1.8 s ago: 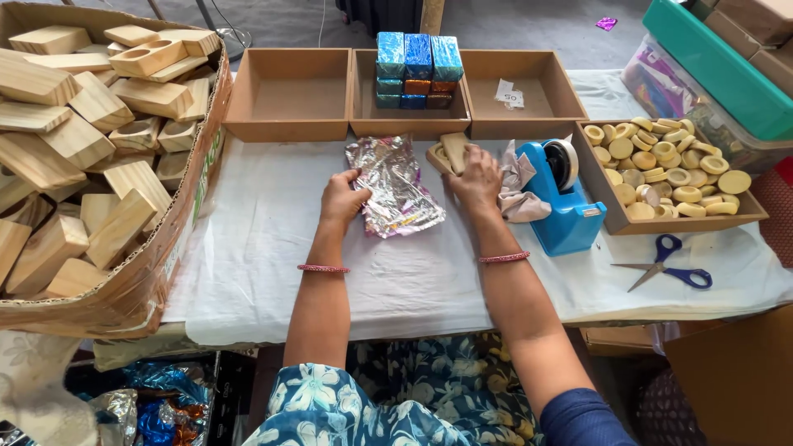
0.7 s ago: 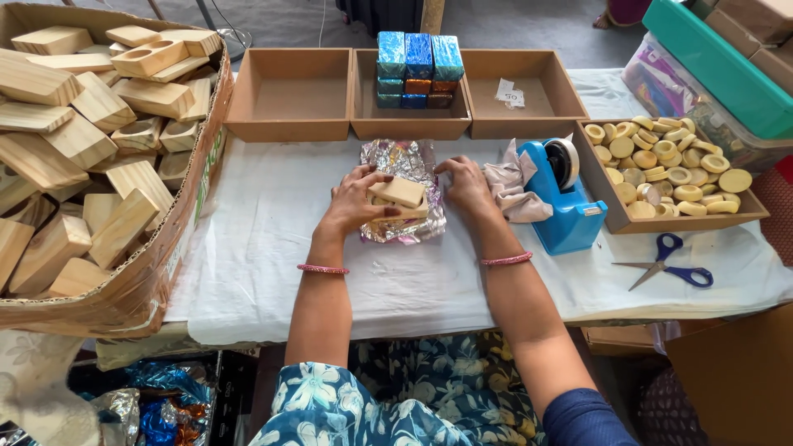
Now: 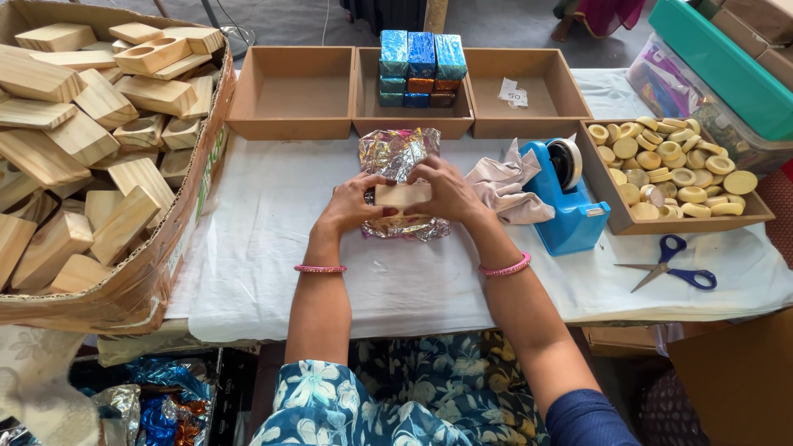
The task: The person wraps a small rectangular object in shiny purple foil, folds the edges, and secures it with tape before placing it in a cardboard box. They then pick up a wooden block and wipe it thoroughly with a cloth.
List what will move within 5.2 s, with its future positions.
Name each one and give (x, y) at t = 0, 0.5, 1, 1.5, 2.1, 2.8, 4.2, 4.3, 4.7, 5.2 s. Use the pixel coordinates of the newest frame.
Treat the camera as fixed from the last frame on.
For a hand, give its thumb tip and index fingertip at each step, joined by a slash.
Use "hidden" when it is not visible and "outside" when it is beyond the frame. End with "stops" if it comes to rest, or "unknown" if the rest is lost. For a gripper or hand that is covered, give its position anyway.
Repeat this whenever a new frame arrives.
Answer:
purple and silver foil sheet: (400, 171) (395, 174) (398, 182) (402, 185) (402, 194) (401, 192) (403, 197) stops
small wooden block set: (401, 199) (400, 192) (406, 182) hidden hidden hidden hidden hidden hidden hidden
left hand: (393, 214)/(391, 184) (394, 196)/(390, 185) (388, 192)/(375, 187) (390, 194)/(377, 188) (381, 189)/(385, 184) (400, 198)/(389, 191) (395, 193)/(355, 162) (397, 195)/(367, 171) (384, 186)/(377, 186) (389, 191)/(378, 190)
right hand: (406, 211)/(411, 181) (414, 213)/(412, 206) (418, 203)/(424, 172) (421, 190)/(432, 187) (423, 172)/(428, 164) (401, 199)/(402, 191) (408, 194)/(407, 188) (407, 194)/(406, 188) (464, 148)/(466, 141) (440, 169)/(447, 158)

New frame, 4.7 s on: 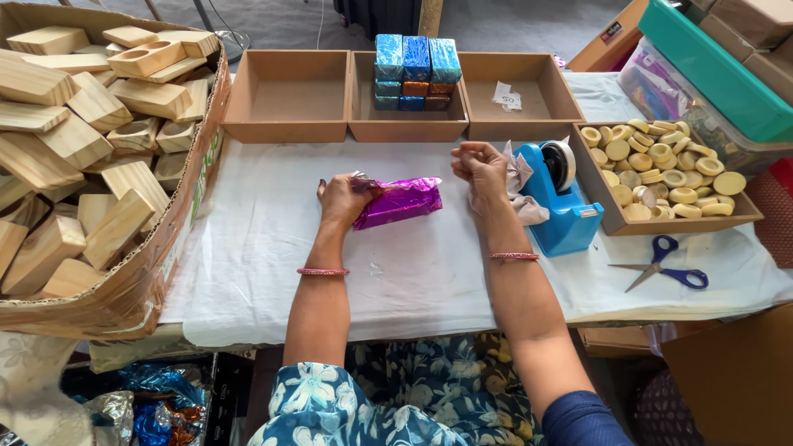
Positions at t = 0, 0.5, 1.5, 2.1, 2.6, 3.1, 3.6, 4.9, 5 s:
purple and silver foil sheet: (399, 202) (403, 203) (395, 212) (387, 210) (385, 203) (397, 191) (409, 187) stops
left hand: (383, 188)/(376, 188) (388, 193)/(377, 192) (384, 204)/(388, 197) (379, 199)/(383, 192) (340, 178)/(351, 178) (388, 197)/(393, 189) (389, 192)/(392, 189) (351, 167)/(355, 163) (346, 160)/(343, 153)
right hand: (462, 151)/(463, 144) (438, 172)/(445, 161) (401, 202)/(406, 196) (394, 228)/(386, 193) (398, 212)/(392, 197) (408, 200)/(400, 181) (410, 199)/(414, 162) (420, 200)/(411, 175) (422, 198)/(413, 174)

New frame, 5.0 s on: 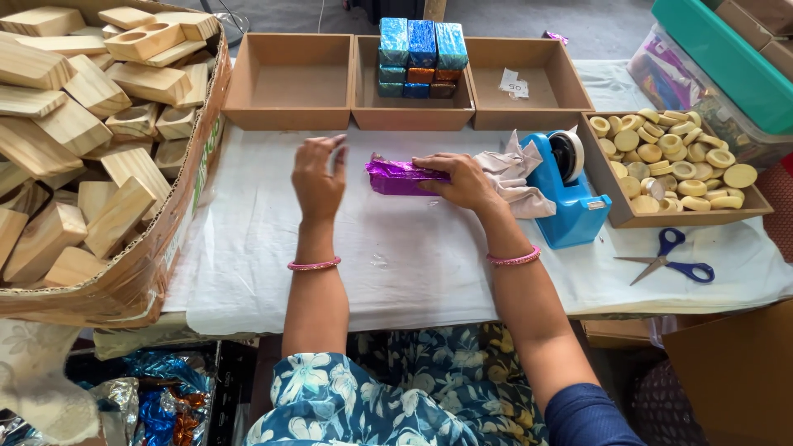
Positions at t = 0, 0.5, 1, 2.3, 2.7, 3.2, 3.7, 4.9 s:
purple and silver foil sheet: (404, 177) (421, 184) (435, 180) (428, 184) (425, 183) (429, 181) (425, 176) (414, 171)
piece of clear tape: hidden hidden (602, 190) (434, 177) (423, 175) hidden hidden hidden
left hand: (345, 146)/(341, 139) (408, 183)/(412, 177) (416, 182)/(416, 176) (413, 186)/(415, 180) (414, 185)/(414, 179) (410, 182)/(410, 180) (408, 177)/(411, 173) (421, 175)/(407, 146)
right hand: (421, 185)/(413, 160) (428, 184)/(429, 176) (606, 186)/(607, 197) (434, 174)/(434, 157) (425, 168)/(438, 148) (435, 197)/(447, 151) (425, 187)/(422, 164) (427, 163)/(442, 134)

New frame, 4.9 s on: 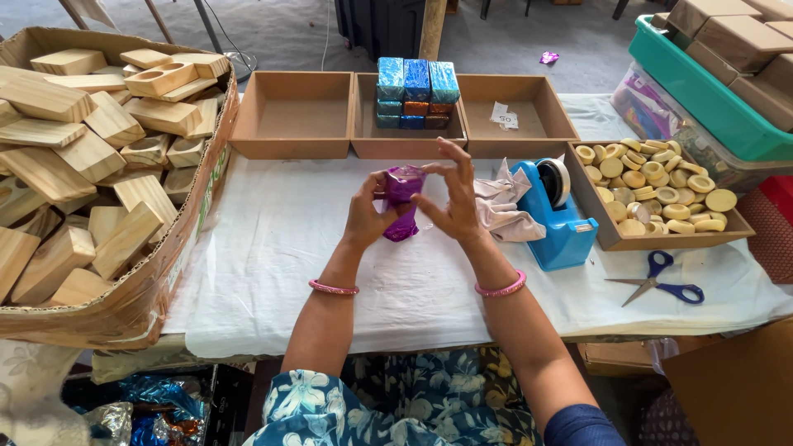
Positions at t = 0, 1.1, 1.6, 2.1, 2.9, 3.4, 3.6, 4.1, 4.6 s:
purple and silver foil sheet: (401, 202) (406, 196) (409, 205) (411, 212) (414, 211) (422, 207) (426, 205) stops
piece of clear tape: hidden hidden hidden hidden hidden (596, 220) (599, 214) (608, 228) (470, 223)
left hand: (409, 206)/(395, 178) (410, 200)/(400, 178) (405, 197)/(395, 180) (400, 196)/(404, 189) (416, 205)/(412, 195) (422, 202)/(419, 194) (424, 204)/(422, 194) (426, 198)/(422, 188) (427, 202)/(423, 194)
right hand: (413, 194)/(426, 168) (411, 193)/(415, 175) (416, 192)/(418, 179) (420, 196)/(418, 188) (433, 209)/(426, 203) (602, 219)/(599, 221) (609, 214)/(606, 217) (611, 231)/(606, 232) (476, 228)/(475, 229)

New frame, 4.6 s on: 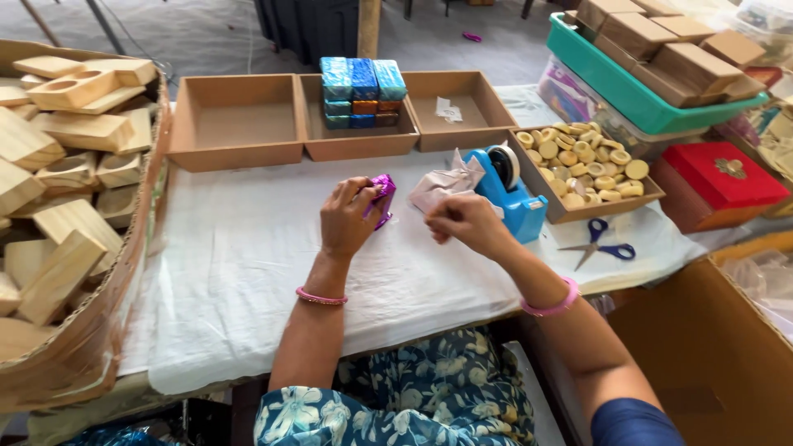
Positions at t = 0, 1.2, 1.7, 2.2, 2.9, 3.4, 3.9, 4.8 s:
purple and silver foil sheet: (380, 199) (374, 197) (361, 181) (361, 185) (362, 191) (355, 186) (363, 194) (363, 194)
piece of clear tape: (424, 217) (378, 179) hidden hidden hidden hidden hidden hidden
left hand: (380, 200)/(375, 192) (372, 193)/(383, 180) (336, 183)/(318, 154) (364, 201)/(338, 178) (375, 215)/(355, 167) (361, 197)/(341, 164) (367, 207)/(362, 167) (369, 209)/(353, 164)
right hand: (430, 220)/(430, 222) (387, 181)/(387, 171) (373, 190)/(382, 150) (358, 200)/(377, 161) (353, 217)/(365, 188) (356, 202)/(370, 183) (372, 188)/(372, 167) (390, 167)/(388, 169)

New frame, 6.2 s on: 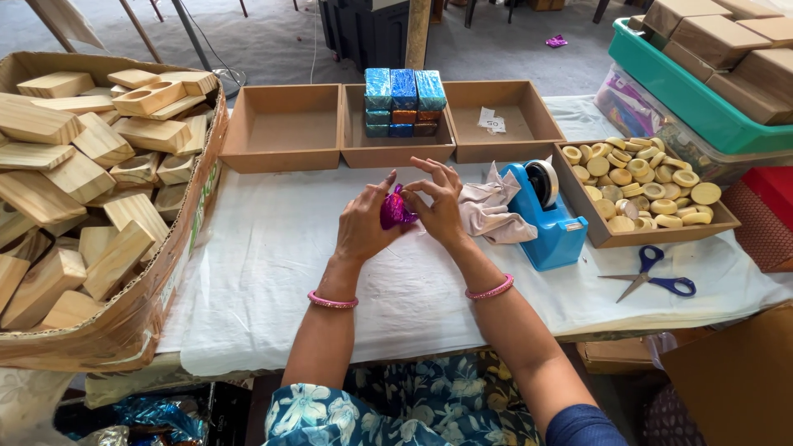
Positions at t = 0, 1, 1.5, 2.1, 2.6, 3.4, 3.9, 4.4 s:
purple and silver foil sheet: (396, 209) (392, 220) (368, 212) (382, 204) (388, 199) (402, 191) (403, 195) (403, 201)
left hand: (418, 227)/(394, 172) (382, 191)/(384, 192) (345, 183)/(352, 186) (395, 205)/(351, 165) (400, 207)/(379, 169) (412, 219)/(364, 163) (408, 207)/(369, 166) (409, 213)/(380, 179)
right hand: (402, 196)/(404, 190) (395, 205)/(393, 203) (415, 219)/(415, 217) (391, 205)/(403, 185) (387, 210)/(401, 200) (390, 201)/(415, 176) (410, 198)/(420, 160) (397, 209)/(411, 182)

